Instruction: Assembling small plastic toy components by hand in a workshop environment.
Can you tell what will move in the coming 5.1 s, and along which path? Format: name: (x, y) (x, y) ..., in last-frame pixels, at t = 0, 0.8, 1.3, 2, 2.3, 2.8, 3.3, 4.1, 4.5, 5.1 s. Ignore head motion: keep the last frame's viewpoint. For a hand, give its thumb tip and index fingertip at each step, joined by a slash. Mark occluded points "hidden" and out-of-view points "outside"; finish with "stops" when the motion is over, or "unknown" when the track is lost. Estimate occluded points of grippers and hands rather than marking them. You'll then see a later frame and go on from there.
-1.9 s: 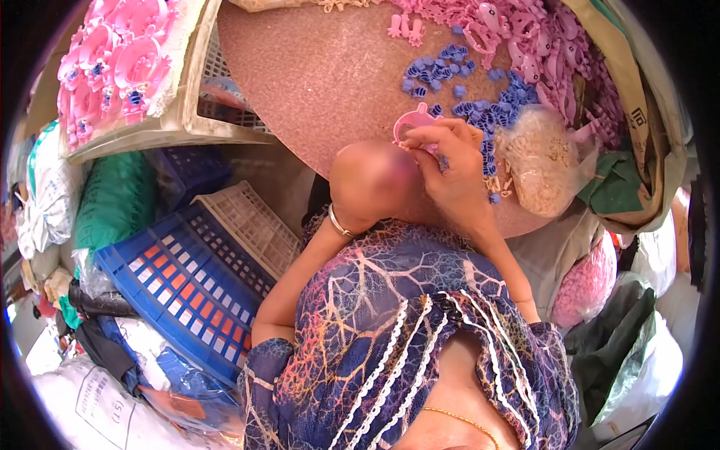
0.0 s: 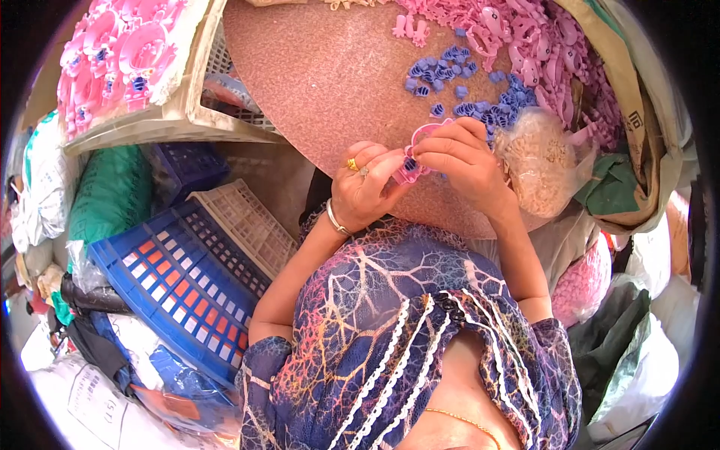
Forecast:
pink ring-shaped toy body: (421, 153) (417, 158) (418, 147) (410, 132) (401, 127) (350, 186) (347, 196) (372, 158) (383, 148) (393, 145)
left hand: (410, 175)/(403, 156) (410, 181)/(403, 156) (404, 173)/(400, 163) (397, 158)/(398, 134) (380, 152)/(391, 136) (322, 195)/(338, 200) (319, 195)/(336, 191) (378, 172)/(361, 150) (383, 162)/(371, 144) (391, 161)/(379, 139)
right hand: (433, 168)/(425, 158) (432, 167)/(424, 156) (422, 157)/(411, 144) (495, 134)/(501, 112) (479, 141)/(484, 123) (395, 172)/(390, 150) (350, 178)/(344, 160) (386, 136)/(378, 121) (485, 74)/(490, 66) (468, 85)/(475, 83)

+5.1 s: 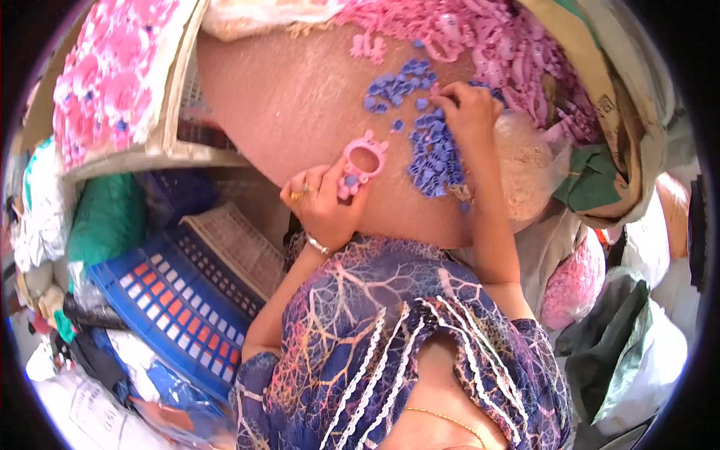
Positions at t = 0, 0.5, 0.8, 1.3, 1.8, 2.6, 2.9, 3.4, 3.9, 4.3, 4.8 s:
small pink toy limb: (435, 88) (416, 152) (412, 178) (389, 181) (381, 183) hidden hidden hidden hidden hidden hidden
small pink toy limb: hidden hidden hidden hidden hidden (380, 53) (380, 53) (401, 63) (399, 79) (352, 154) (353, 154)
right hand: (435, 97)/(442, 95) (409, 155)/(402, 144) (402, 190)/(384, 168) (382, 197)/(384, 178) (387, 185)/(388, 176) (372, 183)/(379, 168) (399, 66)/(405, 59) (386, 74)/(392, 54) (397, 91)/(387, 72) (368, 172)/(365, 164) (366, 163)/(369, 155)

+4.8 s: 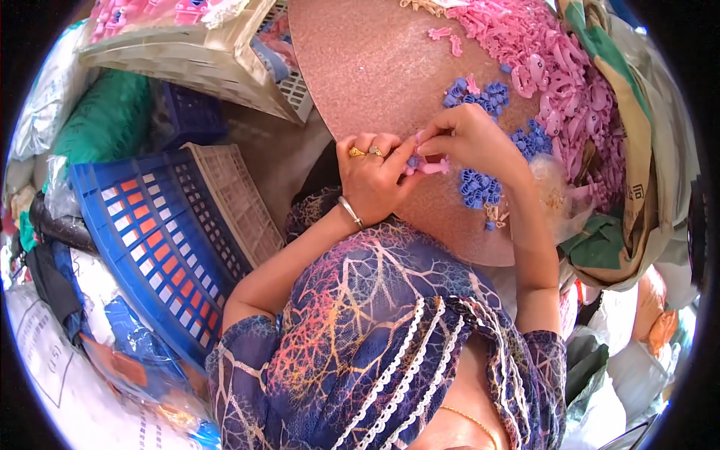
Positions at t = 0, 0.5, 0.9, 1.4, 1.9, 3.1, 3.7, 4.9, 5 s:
pink ring-shaped toy body: (423, 157) (421, 160) (410, 122) hidden (102, 22) hidden hidden hidden hidden
pink ring-shaped toy body: hidden hidden hidden hidden hidden (541, 116) (426, 168) (432, 156) (432, 157)
left hand: (416, 172)/(416, 141) (415, 172)/(415, 145) (388, 131)/(385, 107) unknown
right hand: (426, 151)/(428, 144) (418, 143)/(422, 114) (484, 114)/(491, 102) (477, 122)/(476, 117) (473, 116)/(472, 111) (534, 123)/(551, 116) (473, 128)/(479, 117) (433, 169)/(440, 144) (432, 168)/(439, 144)

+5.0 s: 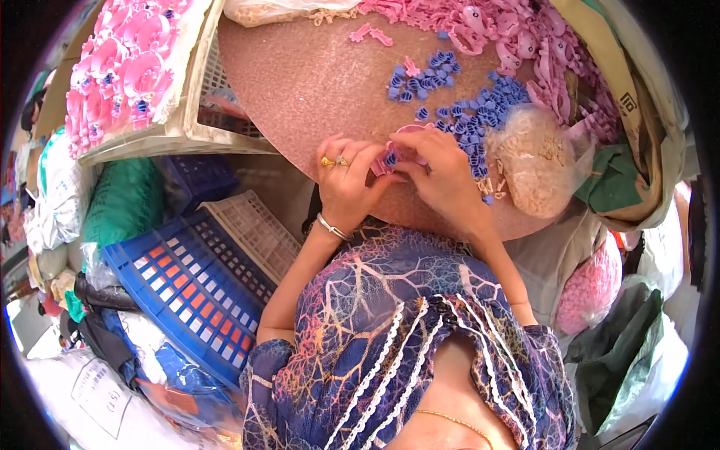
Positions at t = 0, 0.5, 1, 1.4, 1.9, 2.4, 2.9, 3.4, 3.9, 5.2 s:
pink ring-shaped toy body: (398, 153) (396, 148) (397, 148) (403, 145) (403, 145) (395, 143) (391, 142) (394, 141) (391, 146) (393, 138)
small beige plastic pin: hidden hidden hidden hidden (362, 48) (399, 108) (408, 134) (385, 141) stops
left hand: (395, 178)/(383, 149) (390, 174)/(378, 150) (391, 173)/(373, 151) (394, 176)/(379, 143) (396, 174)/(382, 142) (389, 168)/(367, 139) (387, 167)/(367, 138) (392, 169)/(372, 140) (393, 170)/(372, 141) (387, 166)/(377, 143)
right hand: (402, 163)/(396, 138) (397, 165)/(389, 133) (407, 125)/(397, 104) (366, 34)/(356, 26) (375, 51)/(362, 43) (411, 104)/(398, 98) (415, 135)/(401, 125) (403, 147)/(398, 136) (408, 136)/(402, 125) (394, 140)/(406, 143)

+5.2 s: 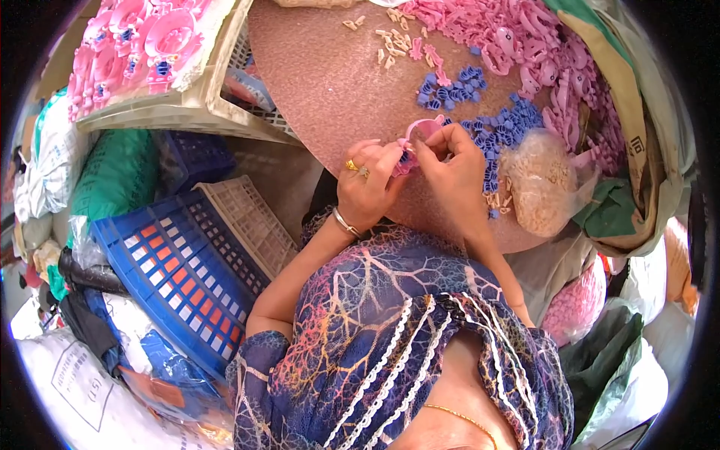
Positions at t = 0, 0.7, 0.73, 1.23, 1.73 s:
right hand: (416, 145)/(427, 149) (424, 151)/(420, 147) (425, 151)/(419, 147) (415, 150)/(410, 147) (409, 70)/(402, 60)

